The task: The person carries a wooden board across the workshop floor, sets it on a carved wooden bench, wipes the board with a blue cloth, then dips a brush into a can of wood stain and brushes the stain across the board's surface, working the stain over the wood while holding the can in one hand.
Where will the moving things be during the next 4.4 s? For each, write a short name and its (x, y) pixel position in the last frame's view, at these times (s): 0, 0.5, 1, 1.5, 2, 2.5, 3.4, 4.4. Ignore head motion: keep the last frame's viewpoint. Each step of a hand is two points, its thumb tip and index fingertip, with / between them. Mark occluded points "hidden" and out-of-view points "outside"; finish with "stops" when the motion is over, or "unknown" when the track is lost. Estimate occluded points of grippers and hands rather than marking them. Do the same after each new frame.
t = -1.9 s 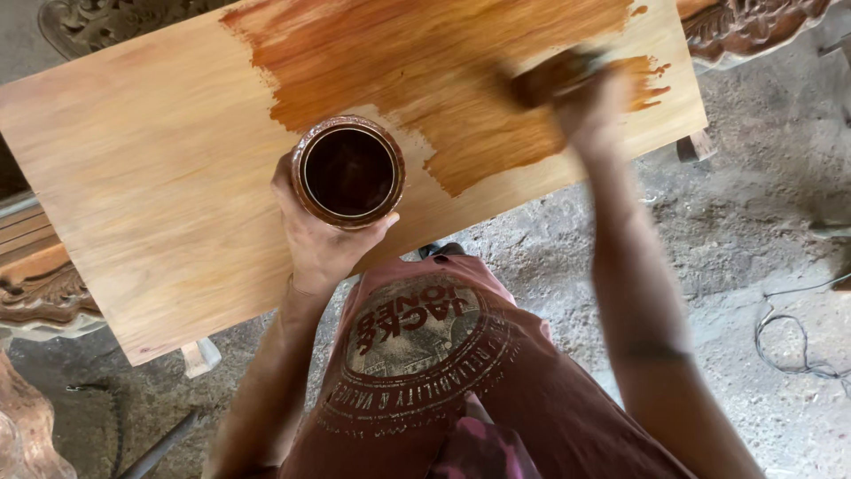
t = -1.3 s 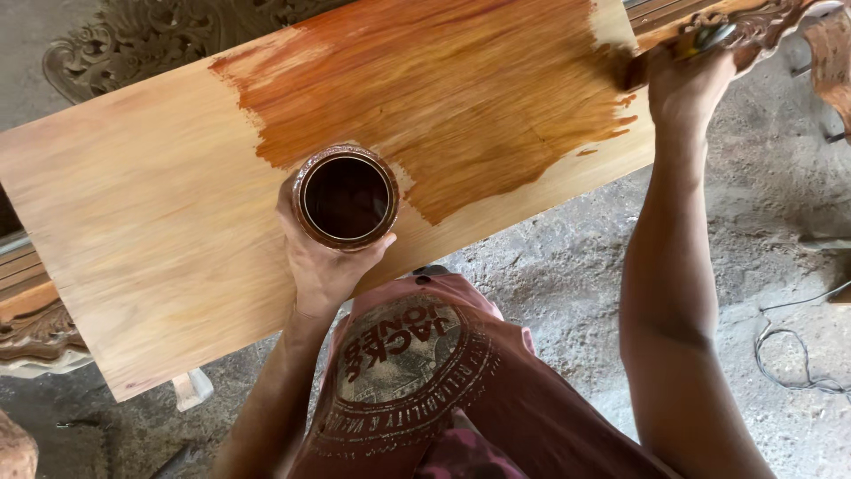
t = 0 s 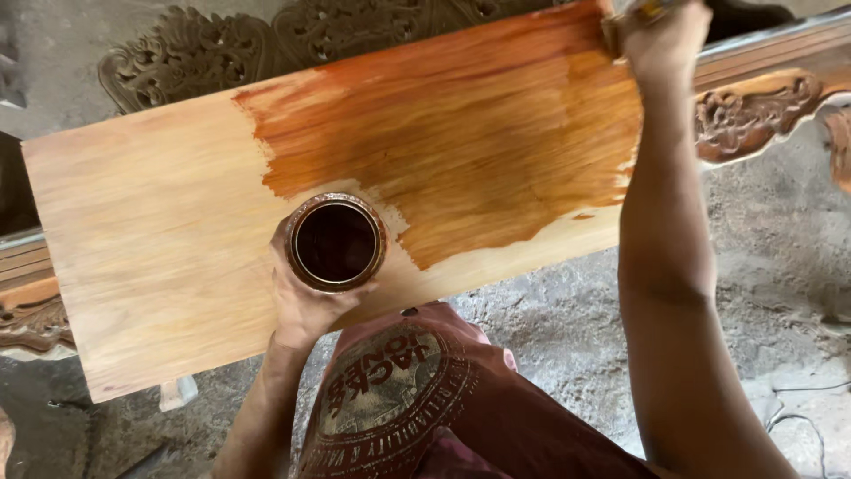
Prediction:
open orange can of wood stain: (335, 242) (333, 243) (334, 246) (329, 246) (266, 306) (249, 384) (333, 377) (349, 361)
yellow-handled paintbrush: (636, 19) outside outside (688, 103) (571, 227) (529, 252) (678, 207) (695, 190)
left hand: (378, 284)/(293, 216) (375, 284)/(293, 216) (375, 286)/(292, 219) (369, 287)/(281, 227) (319, 336)/(214, 300) (303, 413)/(197, 376) (383, 394)/(291, 363) (397, 379)/(310, 346)
right hand: (612, 19)/(609, 23) outside/(535, 15) outside (688, 115)/(672, 123) (568, 222)/(564, 221) (539, 241)/(530, 243) (672, 191)/(662, 200) (675, 173)/(676, 188)

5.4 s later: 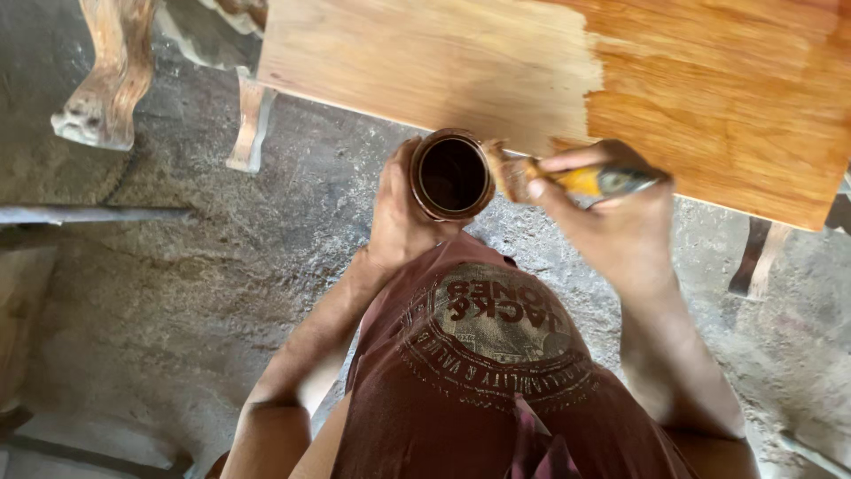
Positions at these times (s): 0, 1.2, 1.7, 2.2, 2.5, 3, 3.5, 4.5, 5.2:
open orange can of wood stain: (452, 176) outside outside outside outside outside outside outside outside
yellow-handled paintbrush: (572, 178) (663, 27) outside outside outside outside outside outside outside
left hand: (470, 209)/(418, 141) (398, 50)/outside outside outside outside outside outside outside outside
right hand: (537, 176)/(549, 164) (691, 21)/(685, 17) outside outside outside outside outside outside outside

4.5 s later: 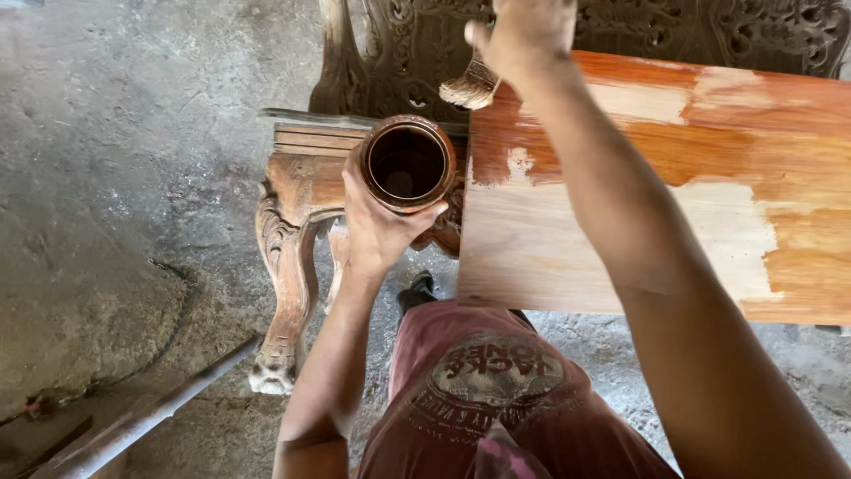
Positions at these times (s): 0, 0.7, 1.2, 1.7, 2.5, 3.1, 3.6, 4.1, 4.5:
open orange can of wood stain: (408, 164) (410, 162) (444, 175) (449, 173) (402, 170) (405, 170) (399, 170) stops
yellow-handled paintbrush: (480, 73) (636, 91) (567, 177) (549, 165) (628, 115) (708, 71) (755, 83) (802, 95) (835, 103)
left hand: (448, 204)/(365, 143) (450, 212)/(372, 140) (464, 211)/(401, 140) (464, 211)/(408, 144) (442, 210)/(366, 150) (443, 212)/(362, 150) (443, 212)/(364, 152) (439, 209)/(363, 153) (439, 206)/(358, 152)
right hand: (469, 20)/outside (633, 84)/(641, 78) (541, 182)/(551, 167) (530, 161)/(543, 156) (698, 118)/(662, 97) (699, 50)/(714, 46) unknown

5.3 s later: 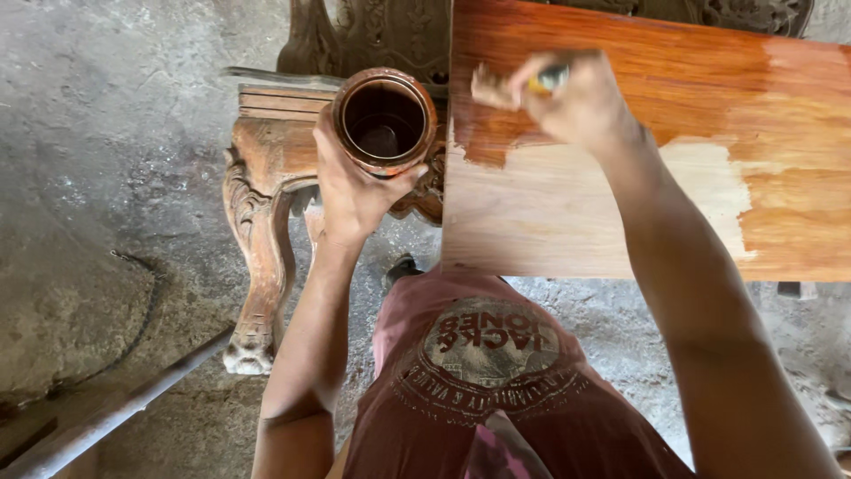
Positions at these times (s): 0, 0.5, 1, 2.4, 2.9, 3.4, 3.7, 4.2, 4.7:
open orange can of wood stain: (384, 122) (388, 121) (449, 183) (425, 202) (370, 164) (364, 154) stops
yellow-handled paintbrush: (521, 84) (487, 185) (600, 226) (527, 220) (498, 187) (489, 204) (506, 260) (487, 295) (508, 260)
left hand: (423, 166)/(340, 101) (426, 163)/(341, 101) (461, 224)/(406, 159) (453, 240)/(372, 164) (404, 205)/(319, 138) (402, 194)/(319, 133) (404, 197)/(319, 132) (402, 196)/(315, 136) (401, 212)/(313, 128)
right hand: (506, 103)/(509, 109) (486, 192)/(481, 198) (573, 237)/(592, 221) (551, 226)/(537, 217) (516, 195)/(518, 191) (485, 217)/(487, 208) (494, 251)/(487, 252) (487, 294)/(489, 290) (516, 261)/(523, 257)

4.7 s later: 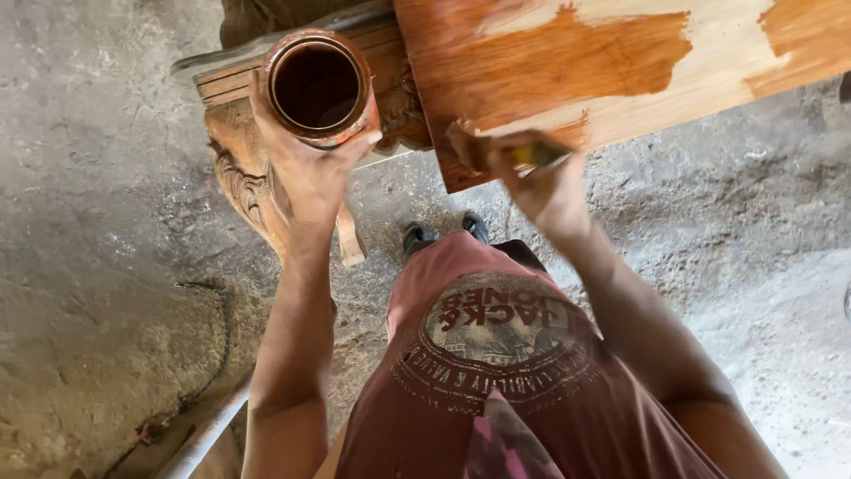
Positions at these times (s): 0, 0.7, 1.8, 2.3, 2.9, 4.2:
open orange can of wood stain: (319, 90) (325, 109) (525, 126) (528, 84) (491, 86) (382, 157)
yellow-handled paintbrush: (508, 152) (733, 123) (580, 139) (728, 67) (555, 122) outside
left hand: (380, 138)/(266, 84) (378, 147)/(277, 102) (542, 149)/(495, 88) (548, 122)/(483, 47) (524, 134)/(454, 57) (426, 178)/(327, 137)
right hand: (515, 150)/(522, 143) (712, 99)/(699, 113) (548, 152)/(569, 136) (712, 60)/(736, 42) (592, 114)/(584, 116) outside

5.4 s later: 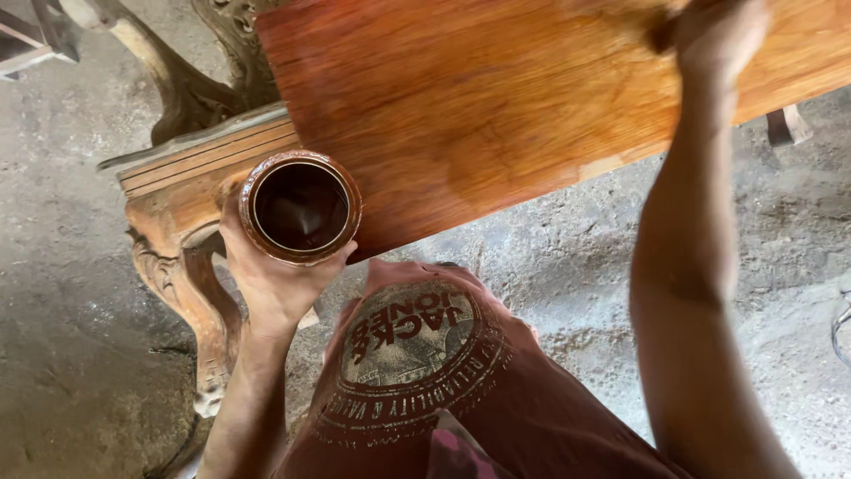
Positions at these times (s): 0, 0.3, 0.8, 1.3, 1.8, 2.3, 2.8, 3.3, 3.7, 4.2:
open orange can of wood stain: (300, 208) (329, 186) (336, 174) (365, 181) (392, 188) (397, 190) (364, 203) (126, 229) (148, 168) (157, 155)
yellow-handled paintbrush: (681, 23) (630, 118) (667, 166) (753, 130) (600, 142) (536, 121) outside (605, 129) (582, 138) (151, 109)
left hand: (344, 241)/(235, 184) (375, 227)/(279, 170) (388, 215)/(291, 158) (410, 225)/(318, 163) (435, 229)/(354, 172) (440, 229)/(356, 177) (416, 234)/(325, 194) (198, 227)/(62, 241) (192, 166)/(85, 167) (207, 188)/(107, 160)
right hand: outside/(695, 7) (627, 113)/(616, 119) (673, 159)/(653, 160) (738, 118)/(727, 123) (607, 141)/(596, 137) (532, 144)/(533, 128) outside (597, 133)/(597, 124) (565, 148)/(569, 137) (209, 138)/(148, 128)

